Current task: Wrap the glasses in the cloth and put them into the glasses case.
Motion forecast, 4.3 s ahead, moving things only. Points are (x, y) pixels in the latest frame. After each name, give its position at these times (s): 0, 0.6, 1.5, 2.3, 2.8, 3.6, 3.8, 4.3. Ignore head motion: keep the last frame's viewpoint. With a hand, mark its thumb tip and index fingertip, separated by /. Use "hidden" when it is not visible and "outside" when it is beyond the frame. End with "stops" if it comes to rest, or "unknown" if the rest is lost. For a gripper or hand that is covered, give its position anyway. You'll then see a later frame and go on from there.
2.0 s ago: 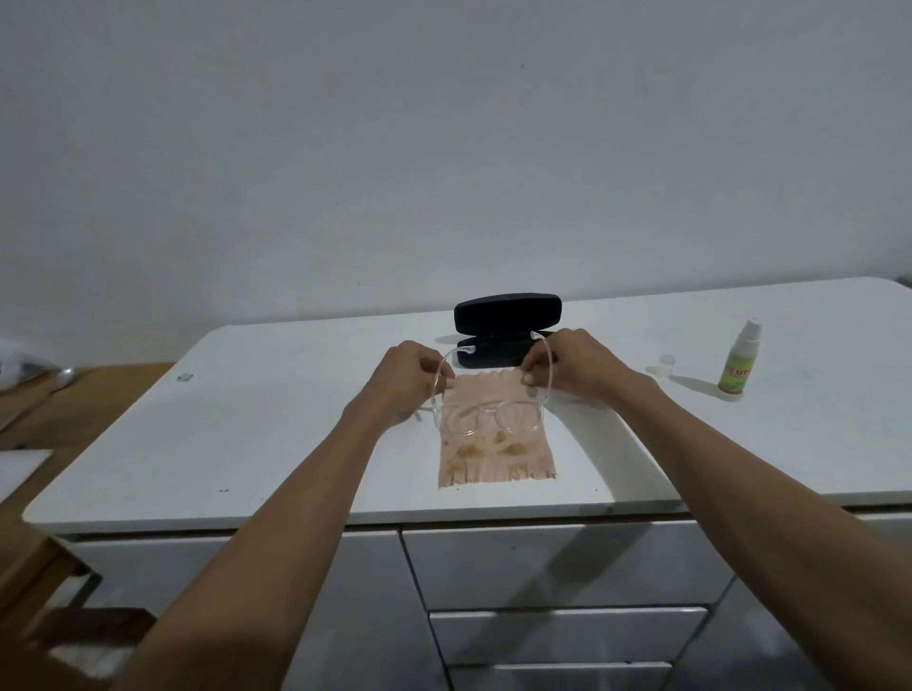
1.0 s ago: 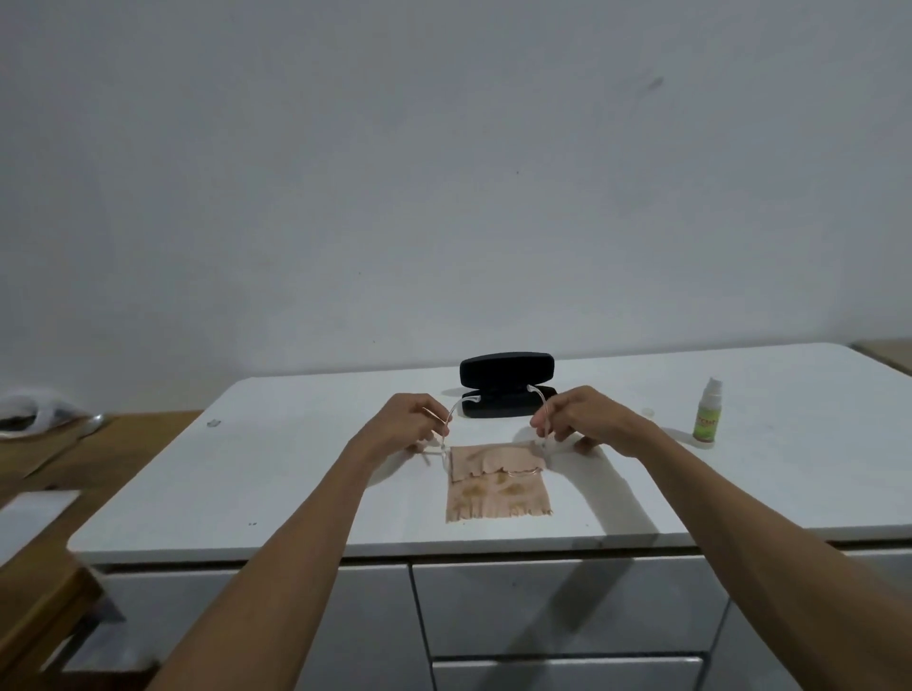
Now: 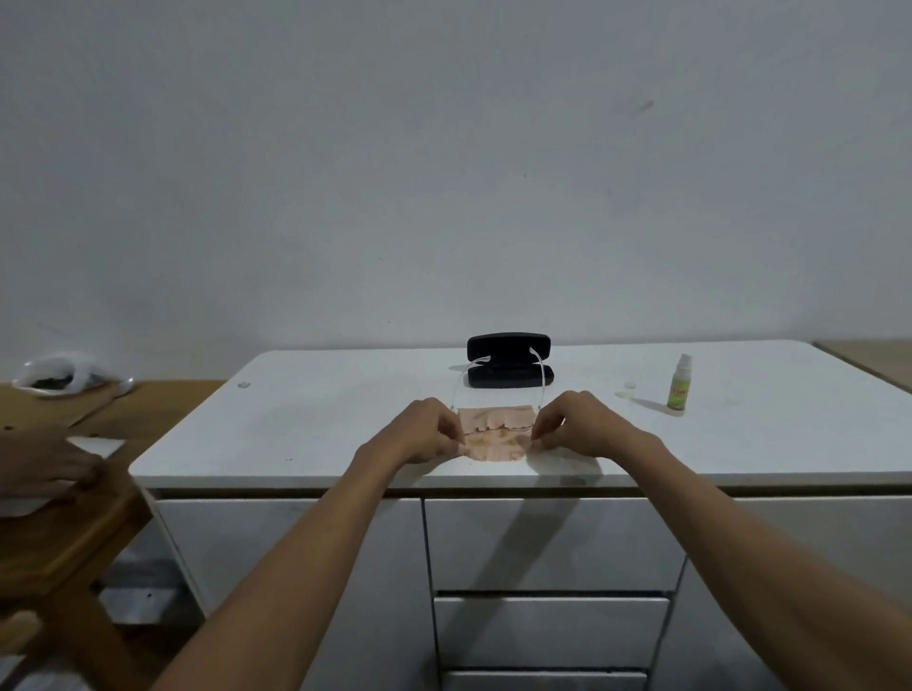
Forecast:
clear-framed glasses: (499, 420) (499, 420) (498, 411) (492, 413) (492, 413) (495, 392) (504, 367) (509, 362)
peach cleaning cloth: (497, 433) (498, 418) (498, 419) (493, 422) (491, 419) (496, 398) (504, 372) (509, 365)
left hand: (463, 450)/(462, 448) (457, 406)/(465, 411) (451, 396)/(461, 391) (453, 412)/(461, 403) (481, 435)/(478, 401) (478, 407)/(483, 375) (489, 384)/(490, 353) (494, 377)/(491, 349)
right hand: (536, 447)/(535, 443) (538, 397)/(534, 396) (534, 377)/(532, 374) (506, 398)/(494, 391) (509, 421)/(506, 403) (515, 403)/(510, 376) (524, 380)/(517, 353) (526, 369)/(519, 347)

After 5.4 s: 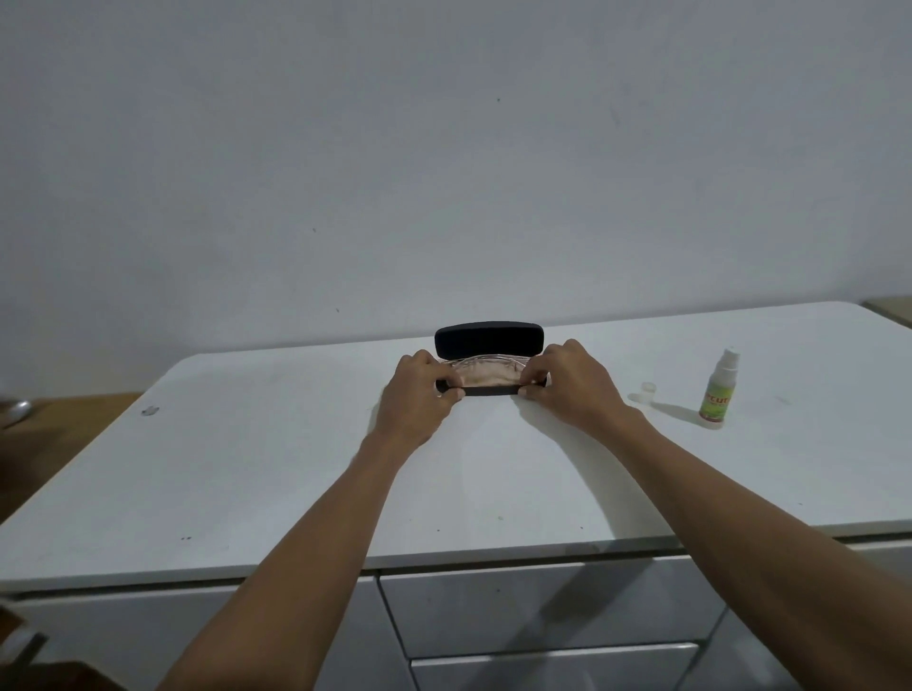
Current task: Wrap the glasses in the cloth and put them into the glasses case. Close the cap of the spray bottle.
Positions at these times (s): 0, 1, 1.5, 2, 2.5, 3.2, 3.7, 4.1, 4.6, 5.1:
black glasses case: (490, 356) (490, 356) (490, 356) (488, 364) (488, 373) (485, 363) (469, 333) stops
left hand: (461, 391)/(461, 388) (452, 387)/(448, 384) (434, 336)/(424, 340) (451, 337)/(448, 353) (451, 386)/(446, 371) (456, 382)/(441, 364) (449, 347)/(434, 335) (457, 342)/(445, 313) (656, 392)/(645, 356) (657, 405)/(664, 397)
right hand: (523, 389)/(523, 385) (544, 378)/(535, 385) (533, 324)/(544, 313) (519, 334)/(525, 342) (523, 381)/(531, 372) (517, 374)/(525, 361) (502, 341)/(506, 329) (517, 335)/(515, 310) (689, 318)/(712, 281) (706, 383)/(718, 375)

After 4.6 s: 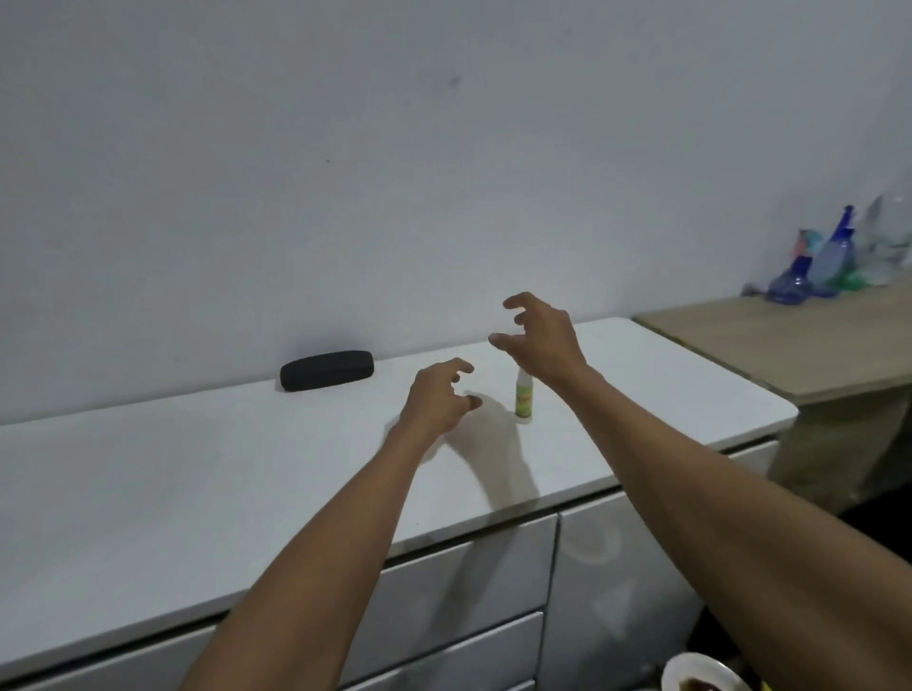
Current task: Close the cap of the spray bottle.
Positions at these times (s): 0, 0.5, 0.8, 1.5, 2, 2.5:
small spray bottle with green label: (524, 395) (520, 391) (521, 388) (525, 390) (522, 384) (420, 354)
small clear bottle cap: (481, 403) (482, 404) (501, 356) (529, 362) (523, 358) (421, 327)
left hand: (480, 400)/(471, 371) (485, 411)/(489, 404) (503, 358)/(502, 355) (529, 362)/(531, 358) (451, 385)/(437, 373) (377, 406)/(350, 393)
right hand: (491, 337)/(506, 307) (513, 387)/(521, 380) (515, 388)/(519, 378) (520, 390)/(521, 375) (514, 388)/(519, 376) (415, 355)/(418, 347)

